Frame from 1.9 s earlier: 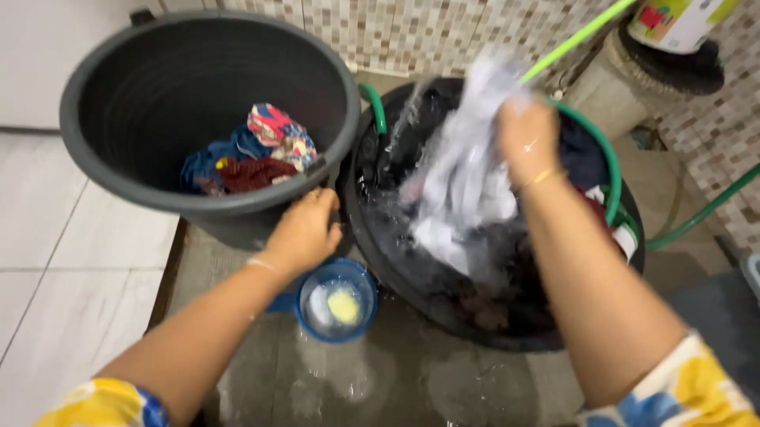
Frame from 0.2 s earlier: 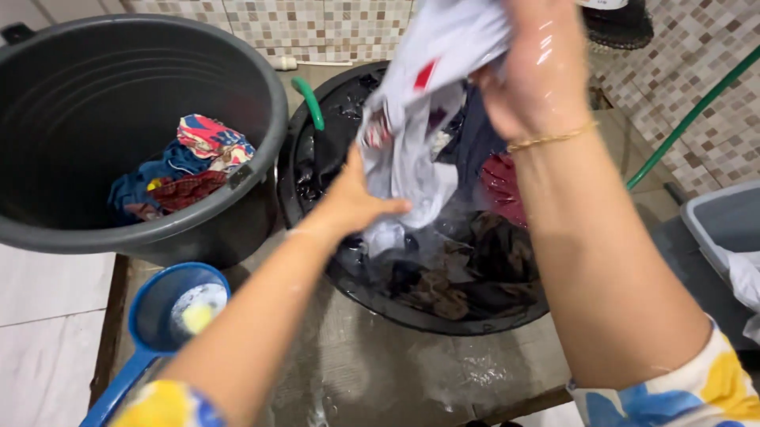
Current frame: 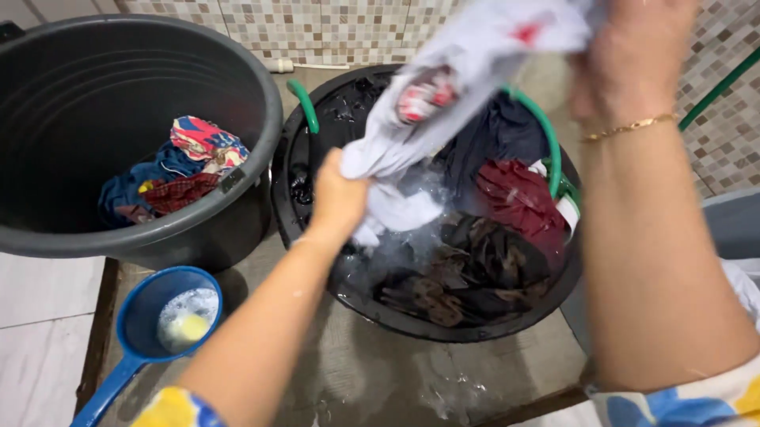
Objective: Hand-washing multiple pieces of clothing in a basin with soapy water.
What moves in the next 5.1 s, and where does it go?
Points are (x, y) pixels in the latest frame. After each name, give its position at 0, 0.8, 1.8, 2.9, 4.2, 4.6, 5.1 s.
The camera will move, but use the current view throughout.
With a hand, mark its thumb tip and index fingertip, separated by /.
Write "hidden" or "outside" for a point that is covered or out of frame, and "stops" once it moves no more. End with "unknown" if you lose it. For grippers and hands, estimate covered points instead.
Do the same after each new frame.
white shirt with red print: (433, 107) (381, 208) (440, 138) (386, 212) (407, 106) (382, 118) (210, 125)
left hand: (372, 167)/(361, 156) (354, 255)/(373, 213) (377, 114)/(377, 102) (424, 182)/(422, 178) (389, 129)/(387, 105) (355, 131)/(348, 121) (200, 149)/(142, 112)
right hand: outside (415, 227)/(423, 183) (587, 49)/(584, 29) (394, 106)/(369, 101) (350, 208)/(344, 184) (327, 191)/(338, 165) (357, 148)/(362, 122)

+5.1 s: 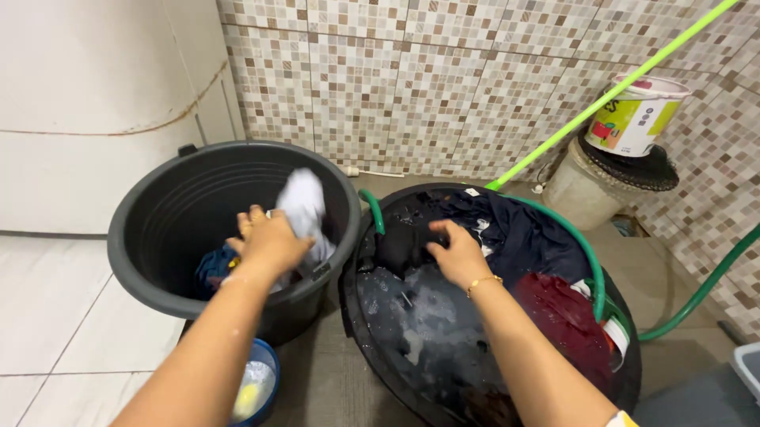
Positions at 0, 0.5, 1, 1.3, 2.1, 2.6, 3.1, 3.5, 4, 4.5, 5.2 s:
white shirt with red print: (304, 213) (302, 243) stops
black and grey garment: (410, 338) (399, 335) (449, 251) (491, 219) (434, 290) (421, 280) (448, 292) (471, 287) (458, 271) (477, 255) (521, 247)
white jersey with green sleeves: hidden hidden hidden hidden hidden hidden hidden hidden (458, 241) (451, 246) (553, 274)
small cream cloth: hidden hidden hidden hidden hidden hidden hidden hidden (452, 262) (450, 266) (513, 286)
left hand: (313, 237)/(280, 209) (401, 268)/(400, 254) (427, 300)/(422, 267) (449, 274)/(439, 261) (412, 328)/(412, 281) (406, 323)/(402, 285) (415, 328)/(408, 287) (408, 323)/(406, 306) (413, 327)/(409, 269) (415, 324)/(408, 281) (421, 316)/(413, 279)
right hand: (425, 245)/(430, 225) (398, 331)/(398, 311) (478, 184)/(472, 187) (562, 130)/(564, 121) (442, 321)/(441, 282) (438, 308)/(439, 286) (451, 306)/(452, 289) (487, 261)/(485, 234) (431, 309)/(427, 292) (450, 258)/(462, 238) (554, 266)/(540, 266)

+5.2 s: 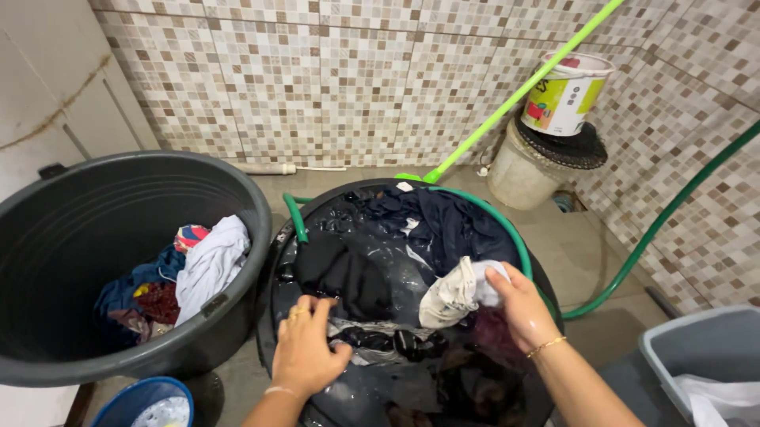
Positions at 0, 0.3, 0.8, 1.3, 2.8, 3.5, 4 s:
white jersey with green sleeves: (487, 282) (493, 280) (431, 254) (392, 253) (399, 282) (406, 275) (404, 304)
small cream cloth: (448, 297) (454, 300) (442, 311) hidden (488, 334) stops
left hand: (343, 349)/(334, 304) (433, 331)/(418, 278) (431, 277)/(439, 265) (371, 197)/(384, 197) (375, 303)/(378, 273) (379, 271)/(384, 267) (286, 268)/(277, 266)
right hand: (488, 272)/(475, 272) (510, 258)/(496, 259) (469, 257)/(461, 247) (445, 299)/(441, 268) (477, 259)/(465, 256) (388, 301)/(387, 292) (500, 300)/(508, 288)

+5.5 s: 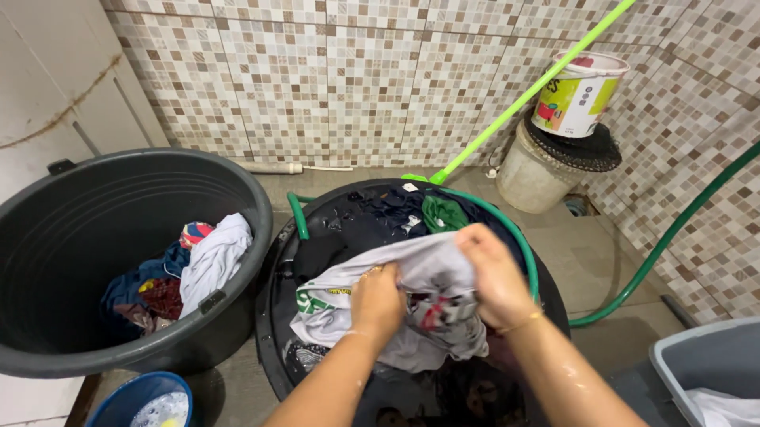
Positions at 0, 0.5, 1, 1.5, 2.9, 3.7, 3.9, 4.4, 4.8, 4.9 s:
white jersey with green sleeves: (398, 297) (470, 252) (408, 293) (422, 292) (397, 307) (439, 298) (420, 272) (400, 308) (400, 302) (403, 298)
left hand: (402, 291)/(394, 267) (391, 199)/(381, 198) (358, 268)/(339, 240) (319, 294)/(316, 279) (379, 343)/(377, 329) (402, 279)/(392, 286) (350, 214)/(337, 216) (331, 277)/(335, 274) (354, 269)/(352, 258) (353, 250)/(349, 246)
right hand: (460, 240)/(457, 244) (570, 164)/(575, 136) (412, 293)/(426, 276) (535, 259)/(546, 253) (457, 316)/(463, 295) (535, 201)/(531, 206) (577, 192)/(595, 182) (458, 275)/(466, 267) (437, 233)/(442, 235) (443, 223)/(448, 226)

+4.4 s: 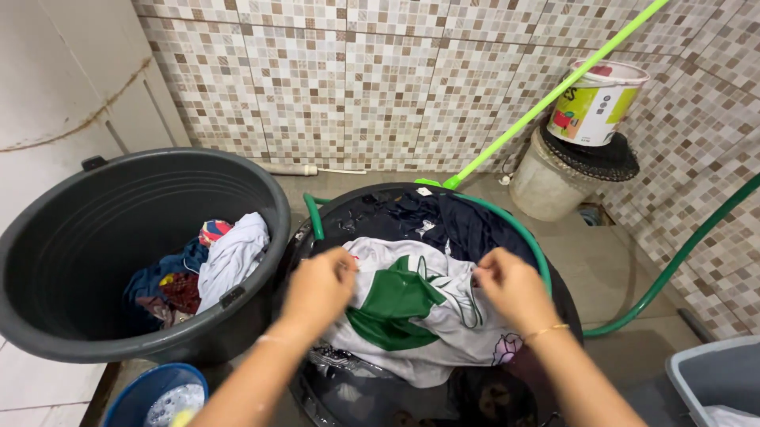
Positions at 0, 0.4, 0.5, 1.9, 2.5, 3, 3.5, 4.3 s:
white jersey with green sleeves: (416, 308) (415, 302) (419, 299) (392, 317) (397, 319) (413, 303) (384, 328) (398, 335)
left hand: (350, 274)/(354, 272) (371, 269)/(369, 258) (371, 250)/(367, 246) (296, 238)/(287, 219) (387, 319)/(380, 277) (303, 286)/(292, 271) (359, 326)/(359, 309) (305, 289)/(305, 273)
right hand: (474, 278)/(482, 271) (454, 236)/(459, 238) (460, 226)/(465, 230) (445, 266)/(441, 251) (426, 295)/(438, 263) (529, 268)/(521, 271) (430, 308)/(433, 293) (500, 275)/(506, 262)

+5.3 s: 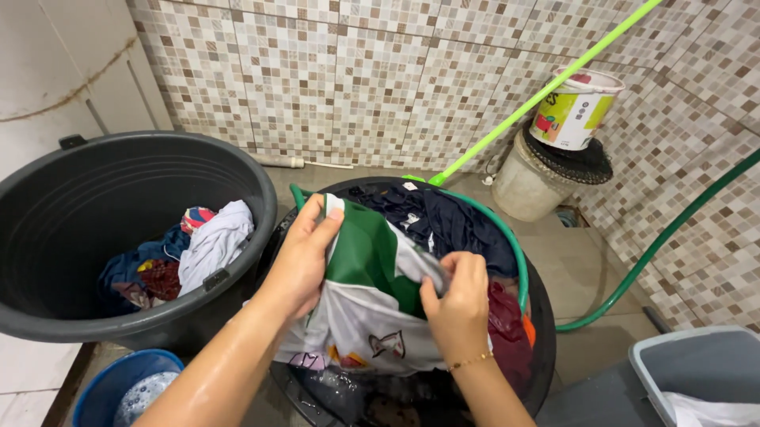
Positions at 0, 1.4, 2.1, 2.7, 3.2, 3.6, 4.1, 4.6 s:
white jersey with green sleeves: (370, 297) (427, 280) (386, 297) (384, 303) (384, 303) (384, 303) (384, 303) (394, 304)
yellow soap bar: (151, 414) (151, 414) (151, 414) (211, 406) (240, 403) (256, 400) (234, 378) (371, 313)
blue plastic water dipper: (126, 390) (126, 390) (126, 390) (126, 390) (190, 414) (213, 408) (206, 412) (206, 412)
left hand: (340, 210)/(349, 208) (338, 294)/(336, 270) (320, 350)/(317, 287) (189, 409)/(173, 400) (214, 406)/(207, 393) (251, 383)/(261, 391) (241, 364)/(249, 358) (318, 277)/(307, 251)
right hand: (417, 285)/(431, 261) (595, 173)/(581, 186) (351, 345)/(367, 294) (305, 344)/(307, 314) (303, 348)/(300, 330) (307, 344)/(304, 328) (335, 313)/(334, 300) (381, 285)/(379, 276)

